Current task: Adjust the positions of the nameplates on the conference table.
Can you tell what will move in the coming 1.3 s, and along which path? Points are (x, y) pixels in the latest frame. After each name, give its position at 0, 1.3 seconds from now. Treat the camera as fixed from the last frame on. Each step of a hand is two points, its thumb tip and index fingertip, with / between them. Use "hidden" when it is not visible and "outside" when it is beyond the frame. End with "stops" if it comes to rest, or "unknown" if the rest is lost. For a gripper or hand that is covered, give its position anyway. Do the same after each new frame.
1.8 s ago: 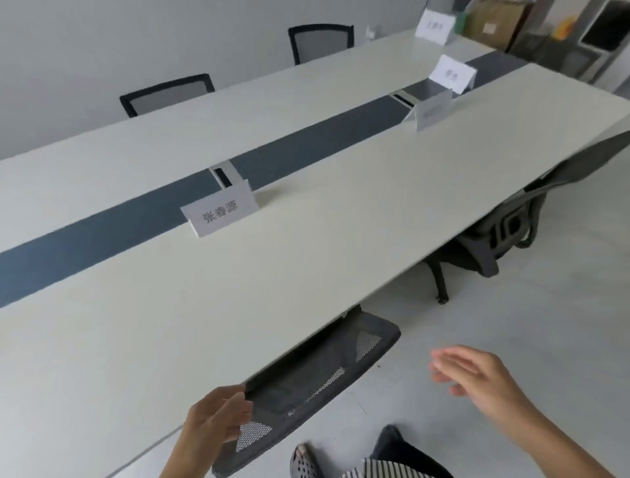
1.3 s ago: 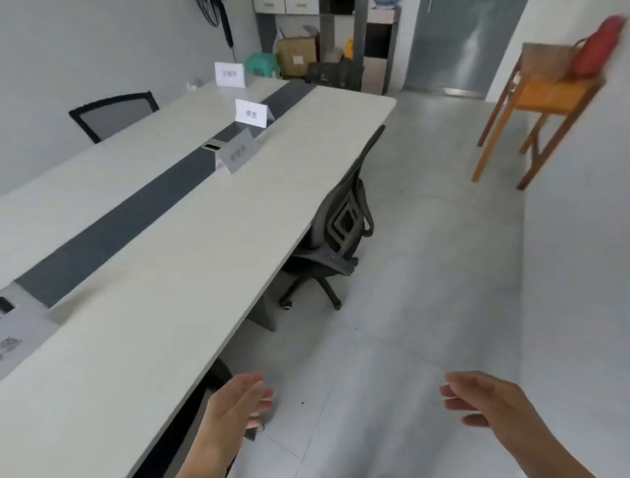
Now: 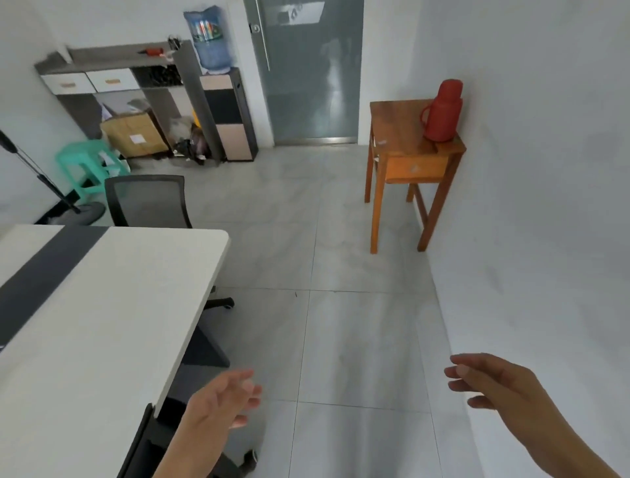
left hand: (253, 388)/(259, 380) (236, 122)/(237, 121)
right hand: (453, 368)/(449, 365) (306, 101)/(303, 100)

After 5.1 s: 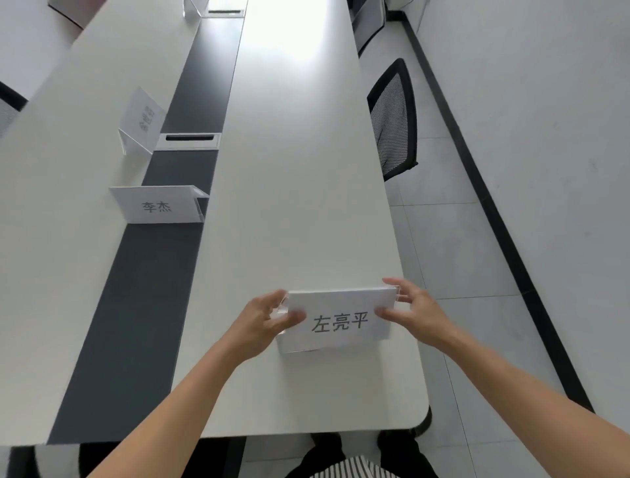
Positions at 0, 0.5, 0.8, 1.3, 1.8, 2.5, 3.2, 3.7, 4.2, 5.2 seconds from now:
white nameplate reading 左亮平: (339, 319) (404, 283) (435, 298) (479, 284) (601, 271) (603, 150) (481, 56) (413, 14) (342, 27) (308, 55)
white nameplate reading 左铉封: hidden (329, 335) (330, 333) (339, 296) (468, 237) (525, 122) (421, 40) (380, 47) (303, 56) (245, 109)
left hand: (307, 312)/(302, 308) (276, 342)/(284, 305) (301, 346)/(299, 317) (303, 271)/(301, 275) (403, 227)/(407, 229) (455, 140)/(477, 132) (386, 56)/(387, 60) (370, 54)/(360, 67) (285, 77)/(289, 77) (236, 131)/(228, 130)
right hand: (374, 311)/(380, 283) (458, 287)/(433, 289) (493, 317)/(460, 312) (541, 309)/(504, 303) outside/(629, 291) outside (518, 40)/(502, 51) outside/(427, 6) outside/(351, 18) (320, 14)/(314, 48)

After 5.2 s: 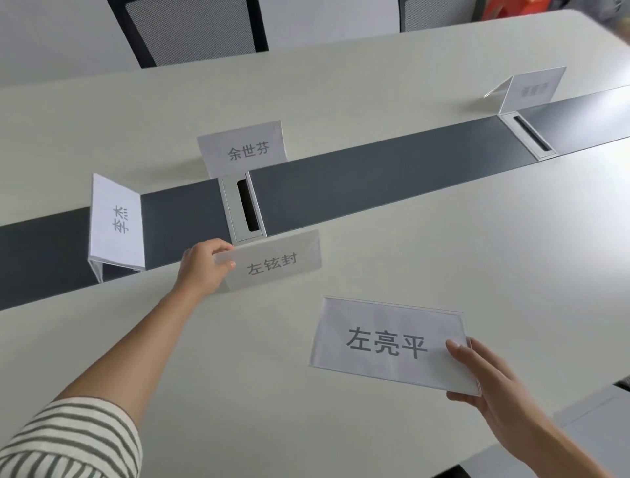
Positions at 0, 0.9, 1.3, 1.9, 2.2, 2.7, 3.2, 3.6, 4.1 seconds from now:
white nameplate reading 左亮平: (389, 343) (462, 402) outside hidden hidden hidden outside outside outside
left hand: (234, 264)/(233, 252) (270, 246)/(266, 218) (590, 430)/(554, 392) outside outside outside outside outside outside
right hand: (460, 359)/(429, 344) (518, 399)/(473, 369) outside outside outside outside outside outside outside

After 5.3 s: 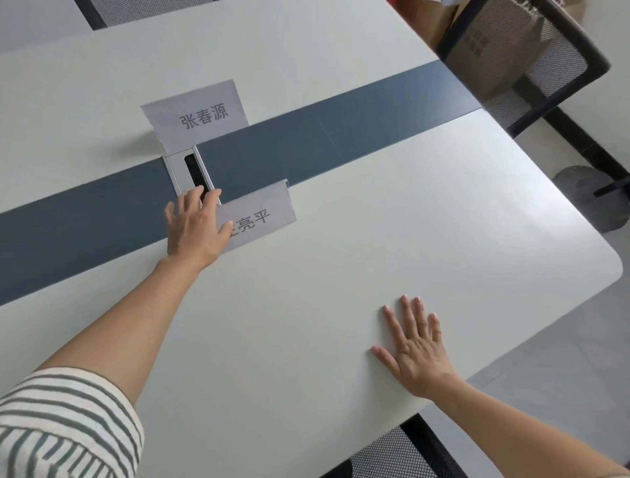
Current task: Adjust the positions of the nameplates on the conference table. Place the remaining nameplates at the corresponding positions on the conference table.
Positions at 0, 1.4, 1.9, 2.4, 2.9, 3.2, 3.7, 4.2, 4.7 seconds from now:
right hand: (375, 345)/(391, 303) outside unknown

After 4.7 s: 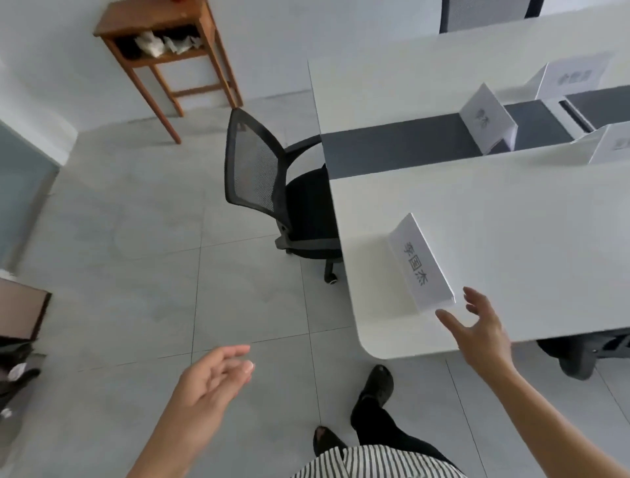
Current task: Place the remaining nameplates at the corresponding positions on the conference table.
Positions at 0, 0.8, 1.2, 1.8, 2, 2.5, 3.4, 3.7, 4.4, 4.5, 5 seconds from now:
white nameplate reading 李国杰: (420, 263) (399, 259) (341, 376) outside outside outside outside outside outside outside outside
left hand: (254, 365)/(253, 354) (239, 298)/(242, 291) (254, 343)/(297, 310) outside outside outside outside outside outside outside outside
right hand: (440, 311)/(463, 289) (428, 288)/(434, 289) (419, 437)/(410, 411) outside outside outside unknown

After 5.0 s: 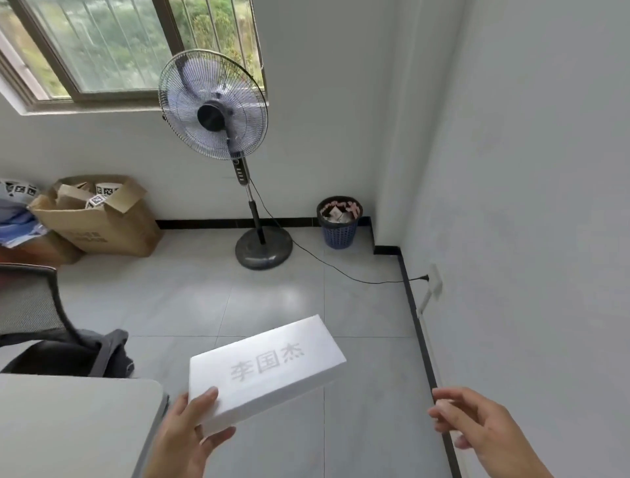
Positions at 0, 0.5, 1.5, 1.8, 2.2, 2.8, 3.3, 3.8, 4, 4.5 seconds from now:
white nameplate reading 李国杰: (267, 369) (251, 239) (81, 174) (34, 181) outside outside outside outside outside outside
left hand: (220, 391)/(222, 384) (227, 246)/(221, 246) (61, 181)/(58, 188) (21, 180)/(10, 199) outside outside outside outside outside outside
right hand: (439, 408)/(432, 400) (348, 239)/(345, 236) (154, 168)/(151, 170) (93, 165)/(91, 167) (24, 187)/(21, 189) outside outside outside outside outside

